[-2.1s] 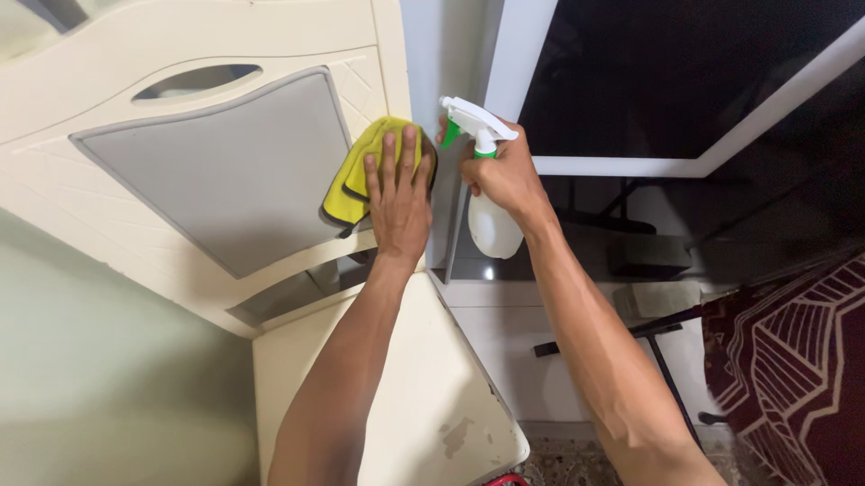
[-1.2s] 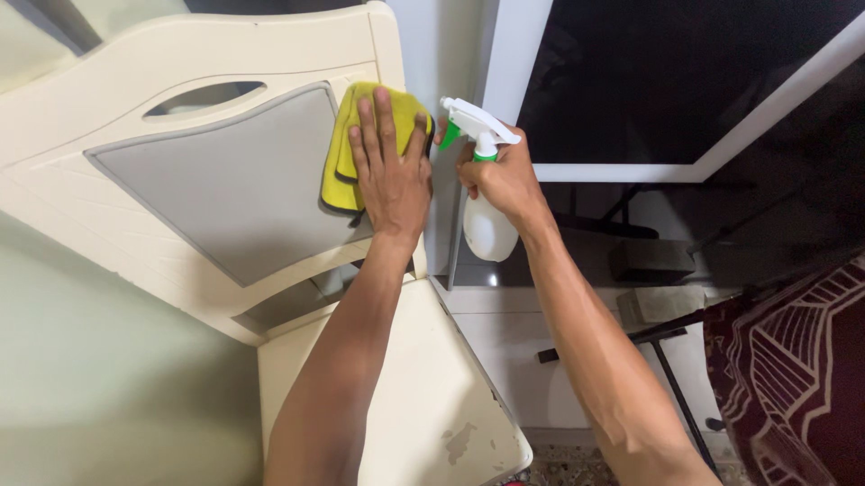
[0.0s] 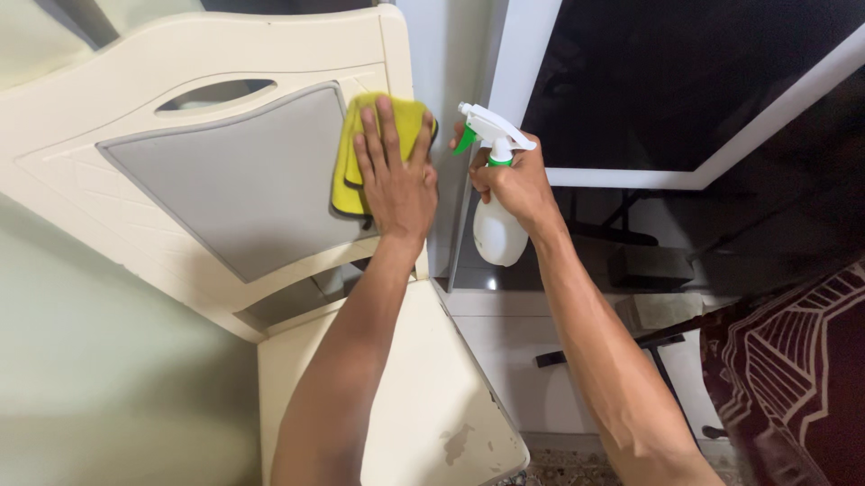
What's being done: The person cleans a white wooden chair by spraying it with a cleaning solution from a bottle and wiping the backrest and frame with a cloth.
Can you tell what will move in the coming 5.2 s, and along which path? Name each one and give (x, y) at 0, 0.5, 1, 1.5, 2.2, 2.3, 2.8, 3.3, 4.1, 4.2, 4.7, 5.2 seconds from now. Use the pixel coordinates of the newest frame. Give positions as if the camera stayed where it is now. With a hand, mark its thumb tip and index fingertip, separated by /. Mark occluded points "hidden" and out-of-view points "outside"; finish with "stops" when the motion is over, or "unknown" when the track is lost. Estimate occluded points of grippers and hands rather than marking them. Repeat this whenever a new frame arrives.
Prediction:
yellow and grey cloth: (378, 154) (381, 172) (376, 74) (339, 78) (222, 85) (199, 93) (130, 133) (87, 139) (102, 115) (79, 110) (52, 143) (143, 220)
white spray bottle with green trigger: (499, 188) (491, 192) (494, 197) (487, 204) (461, 199) (458, 201) (445, 204) (439, 206) (418, 196) (419, 194) (414, 200) (392, 206)
left hand: (430, 167)/(427, 112) (422, 170)/(426, 129) (427, 74)/outside (377, 59)/outside (277, 87)/(253, 17) (253, 97)/(223, 26) (192, 129)/(152, 56) (120, 121)/(37, 70) (61, 95)/(45, 88) (36, 109)/(13, 85) (22, 150)/outside (143, 216)/(66, 224)
right hand: (478, 178)/(454, 138) (471, 182)/(449, 149) (471, 183)/(449, 145) (468, 191)/(443, 158) (440, 188)/(413, 161) (438, 190)/(411, 163) (425, 193)/(395, 164) (417, 198)/(388, 165) (393, 189)/(363, 156) (397, 186)/(366, 155) (391, 191)/(360, 154) (366, 196)/(339, 169)

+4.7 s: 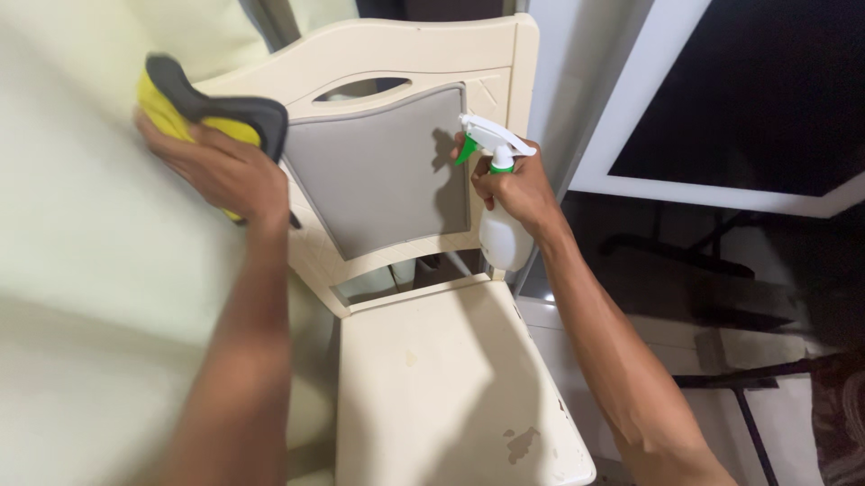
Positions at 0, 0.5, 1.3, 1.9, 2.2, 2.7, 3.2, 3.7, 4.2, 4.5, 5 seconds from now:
yellow and grey cloth: (214, 121) (267, 192) (281, 195) (293, 194) (313, 233) (257, 160) (280, 180) (302, 226) (242, 136) (253, 144) (309, 156)
white spray bottle with green trigger: (503, 193) (480, 198) (469, 208) (471, 211) (469, 209) (473, 208) (467, 210) (461, 210) (461, 211) (460, 212) (472, 210)
left hand: (194, 126)/(138, 112) (268, 188)/(212, 189) (284, 184)/(222, 204) (299, 188)/(232, 199) (316, 227)/(260, 234) (253, 145)/(185, 164) (279, 176)/(214, 185) (297, 222)/(248, 236) (244, 119)/(168, 138) (272, 123)/(194, 127) (337, 134)/(287, 105)
right hand: (483, 182)/(457, 146) (457, 186)/(436, 159) (446, 199)/(423, 177) (449, 199)/(422, 171) (448, 198)/(424, 175) (450, 197)/(427, 175) (445, 199)/(421, 181) (441, 200)/(413, 174) (441, 202)/(415, 181) (439, 202)/(413, 179) (451, 198)/(429, 176)

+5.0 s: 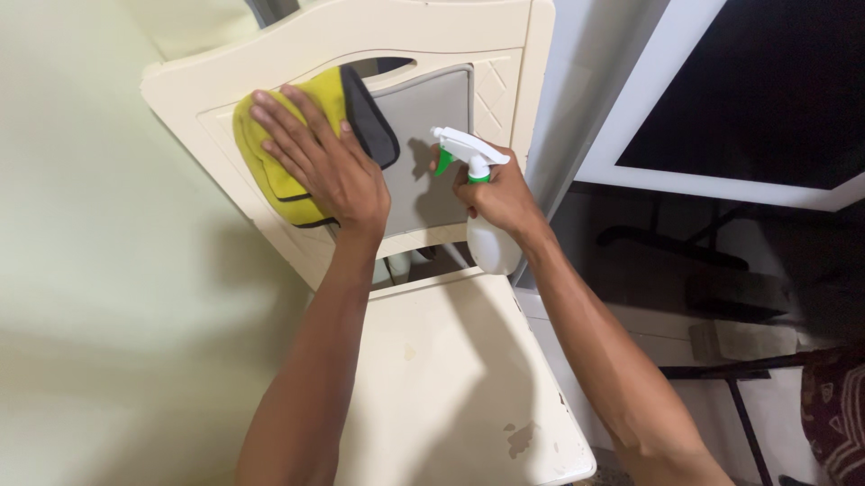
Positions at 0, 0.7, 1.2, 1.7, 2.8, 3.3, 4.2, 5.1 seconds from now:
yellow and grey cloth: (311, 142) (407, 111) (423, 116) (352, 138) (378, 149) (409, 126) (284, 159) (412, 192)
white spray bottle with green trigger: (482, 201) (536, 198) (524, 184) (485, 184) (512, 194) (524, 190) (480, 186) (535, 197)
left hand: (341, 118)/(287, 86) (439, 89)/(399, 47) (460, 120)/(459, 54) (387, 129)/(368, 77) (412, 130)/(378, 90) (447, 128)/(440, 70) (307, 136)/(252, 103) (440, 193)/(426, 152)
right hand: (460, 188)/(437, 165) (515, 191)/(491, 161) (505, 173)/(481, 133) (461, 170)/(438, 138) (494, 184)/(468, 148) (502, 180)/(479, 143) (458, 179)/(433, 138) (518, 181)/(496, 163)

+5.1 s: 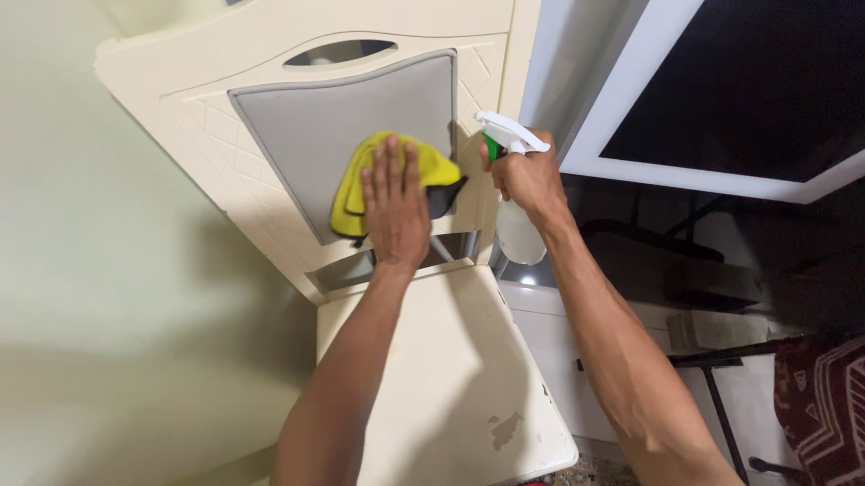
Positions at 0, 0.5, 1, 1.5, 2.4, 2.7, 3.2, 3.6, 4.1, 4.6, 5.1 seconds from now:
yellow and grey cloth: (393, 185) (269, 188) (266, 194) (357, 193) (392, 182) (336, 194) (322, 213) (392, 201) (417, 195) (306, 230) (341, 228)
white spray bottle with green trigger: (518, 188) (474, 199) (467, 213) (512, 207) (508, 190) (492, 188) (476, 190) (528, 186) (537, 190) (494, 188) (501, 196)
left hand: (422, 186)/(407, 143) (294, 177)/(240, 134) (293, 181)/(236, 140) (392, 181)/(345, 145) (425, 188)/(412, 140) (368, 194)/(344, 149) (353, 202)/(304, 173) (425, 194)/(388, 159) (449, 203)/(438, 159) (336, 230)/(321, 192) (370, 219)/(336, 188)
right hand: (501, 172)/(479, 153) (459, 187)/(430, 164) (448, 197)/(428, 189) (492, 193)/(474, 181) (492, 172)/(471, 149) (476, 173)/(449, 146) (460, 175)/(434, 146) (513, 172)/(490, 141) (523, 178)/(499, 146) (478, 175)/(451, 144) (485, 183)/(460, 155)

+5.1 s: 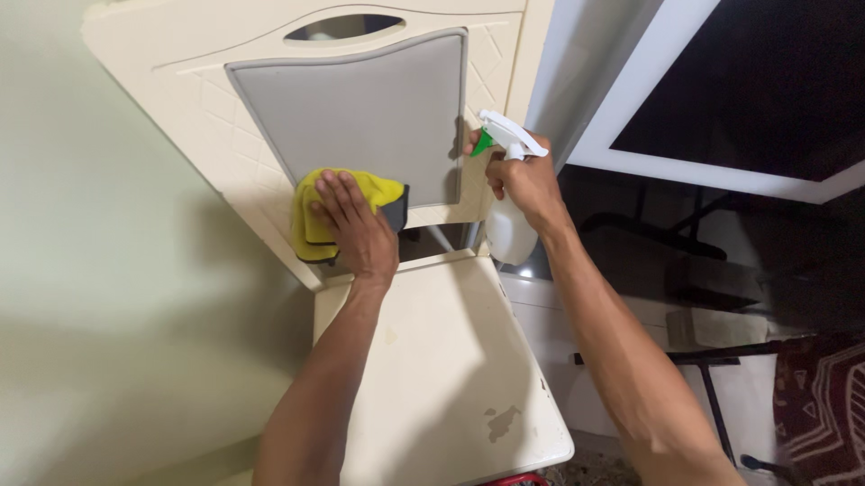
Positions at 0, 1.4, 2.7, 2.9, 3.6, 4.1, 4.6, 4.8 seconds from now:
yellow and grey cloth: (346, 213) (301, 191) (414, 143) (379, 149) (277, 164) (349, 142) (418, 109) (386, 115)
white spray bottle with green trigger: (511, 186) (465, 187) (519, 184) (501, 183) (477, 181) (509, 177) (529, 179) (507, 176)
left hand: (375, 205)/(343, 173) (331, 189)/(300, 144) (446, 155)/(443, 93) (415, 161)/(397, 95) (312, 143)/(247, 106) (386, 124)/(335, 84) (455, 124)/(445, 54) (421, 118)/(400, 54)
right hand: (496, 173)/(470, 143) (449, 176)/(421, 144) (501, 167)/(476, 143) (484, 168)/(457, 141) (459, 168)/(430, 136) (492, 165)/(464, 133) (509, 164)/(485, 136) (488, 162)/(462, 130)

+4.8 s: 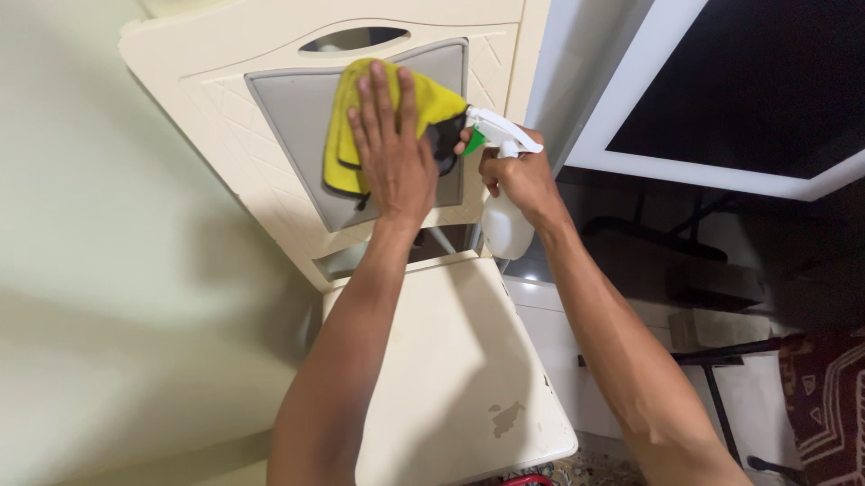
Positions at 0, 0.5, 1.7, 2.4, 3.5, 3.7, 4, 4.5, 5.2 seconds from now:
yellow and grey cloth: (389, 127) (289, 137) (440, 100) (338, 128) (416, 111) (435, 112) (415, 137) (307, 158) (366, 167)
white spray bottle with green trigger: (507, 184) (480, 182) (533, 180) (481, 185) (531, 182) (536, 179) (515, 187) (464, 186) (502, 188)
left hand: (423, 129)/(403, 69) (318, 123)/(264, 73) (491, 120)/(491, 46) (369, 131)/(352, 67) (455, 113)/(437, 53) (481, 123)/(486, 64) (449, 150)/(458, 90) (338, 156)/(305, 101) (395, 167)/(367, 115)
right hand: (488, 171)/(463, 140) (463, 170)/(434, 139) (515, 167)/(496, 138) (463, 172)/(436, 142) (512, 169)/(486, 137) (517, 166)/(498, 140) (495, 172)/(478, 153) (447, 176)/(418, 145) (483, 176)/(456, 145)

